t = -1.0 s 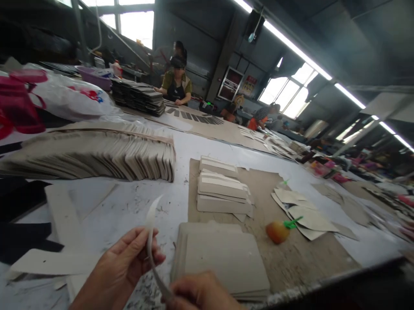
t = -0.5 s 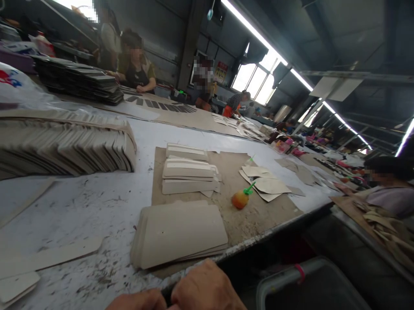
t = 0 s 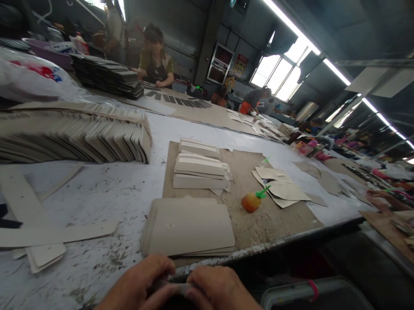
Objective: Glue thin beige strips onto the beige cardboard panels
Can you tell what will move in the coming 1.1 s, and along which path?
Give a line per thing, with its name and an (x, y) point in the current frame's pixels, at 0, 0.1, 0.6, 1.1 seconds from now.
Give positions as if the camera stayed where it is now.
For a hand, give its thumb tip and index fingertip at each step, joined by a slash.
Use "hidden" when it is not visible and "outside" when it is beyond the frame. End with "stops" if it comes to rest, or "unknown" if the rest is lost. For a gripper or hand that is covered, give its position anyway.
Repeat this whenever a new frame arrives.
thin beige strip: (180, 278) (189, 251) (174, 207) (176, 206)
left hand: (177, 282)/(173, 283) (169, 248)/(167, 243) (159, 222)/(164, 214) (154, 221)/(164, 216)
right hand: (186, 292)/(191, 294) (199, 254)/(202, 265) (176, 207)/(180, 211) (180, 205)/(184, 211)

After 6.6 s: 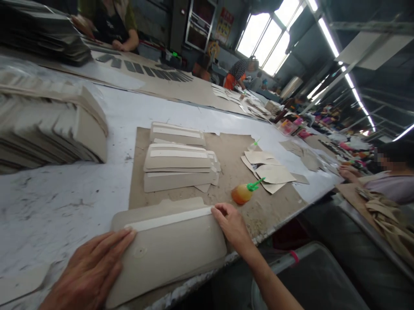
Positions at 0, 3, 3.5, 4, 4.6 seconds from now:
wider beige strip with holes: (14, 286) (14, 286) outside (130, 304) (181, 240)
left hand: (116, 262)/(130, 236) outside/(20, 288) unknown

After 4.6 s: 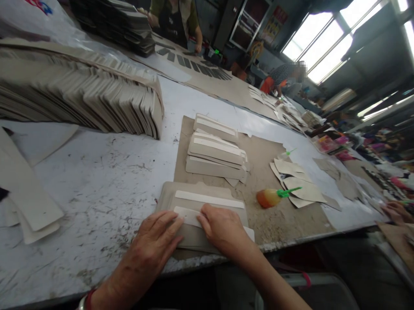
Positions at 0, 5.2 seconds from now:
wider beige strip with holes: (204, 220) (212, 213)
right hand: (201, 215)/(204, 220) (247, 220)/(248, 214)

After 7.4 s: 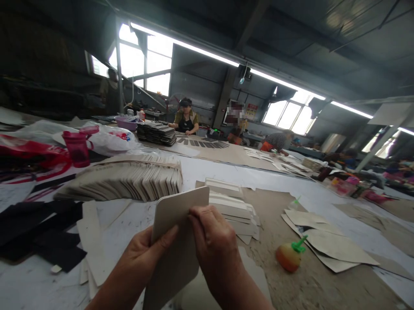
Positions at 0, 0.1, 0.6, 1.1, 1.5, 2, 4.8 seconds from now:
thin beige strip: hidden hidden hidden hidden (180, 233) (190, 256) hidden
wider beige strip with holes: hidden hidden hidden hidden (174, 256) (190, 279) hidden
beige cardboard panel: (176, 250) (173, 250) (167, 259) (168, 263) (170, 263) (186, 289) hidden
left hand: (179, 229)/(185, 223) (179, 231)/(182, 225) (173, 242)/(177, 236) (178, 233)/(180, 231) (181, 277)/(203, 256) (162, 282)/(157, 260) unknown
right hand: (195, 216)/(187, 214) (192, 218)/(183, 217) (189, 225)/(179, 233) (197, 230)/(198, 237) (210, 253)/(199, 255) (225, 280)/(217, 281) (280, 256)/(274, 254)

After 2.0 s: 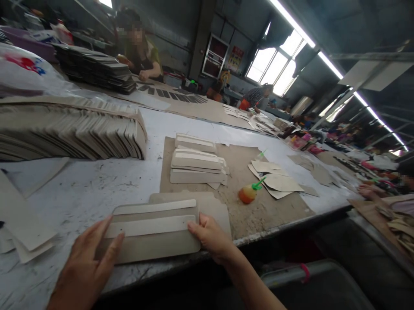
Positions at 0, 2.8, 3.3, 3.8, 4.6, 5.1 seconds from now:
thin beige strip: (155, 207) hidden (192, 187) (190, 188) (198, 185) (197, 184)
wider beige strip with holes: (151, 226) hidden (190, 198) (189, 205) (197, 201) (198, 196)
beige cardboard panel: (151, 232) hidden (185, 204) (185, 210) (194, 205) (194, 201)
right hand: (185, 222)/(180, 223) (241, 196)/(237, 195) (231, 191)/(227, 195) (233, 192)/(228, 194) (237, 190)/(232, 190) (237, 187)/(232, 191)

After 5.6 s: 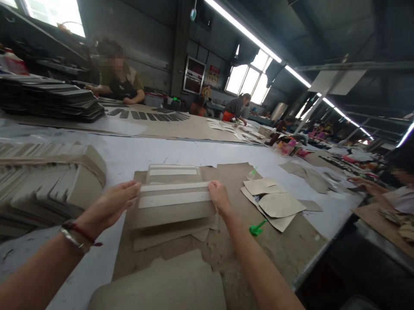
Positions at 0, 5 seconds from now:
thin beige strip: (175, 186) (172, 212)
wider beige strip with holes: (175, 199) (172, 228)
beige cardboard panel: (173, 205) (172, 230)
amber glue bottle with green nozzle: (255, 232) outside
right hand: (209, 185)/(207, 185) (245, 303)/(232, 278)

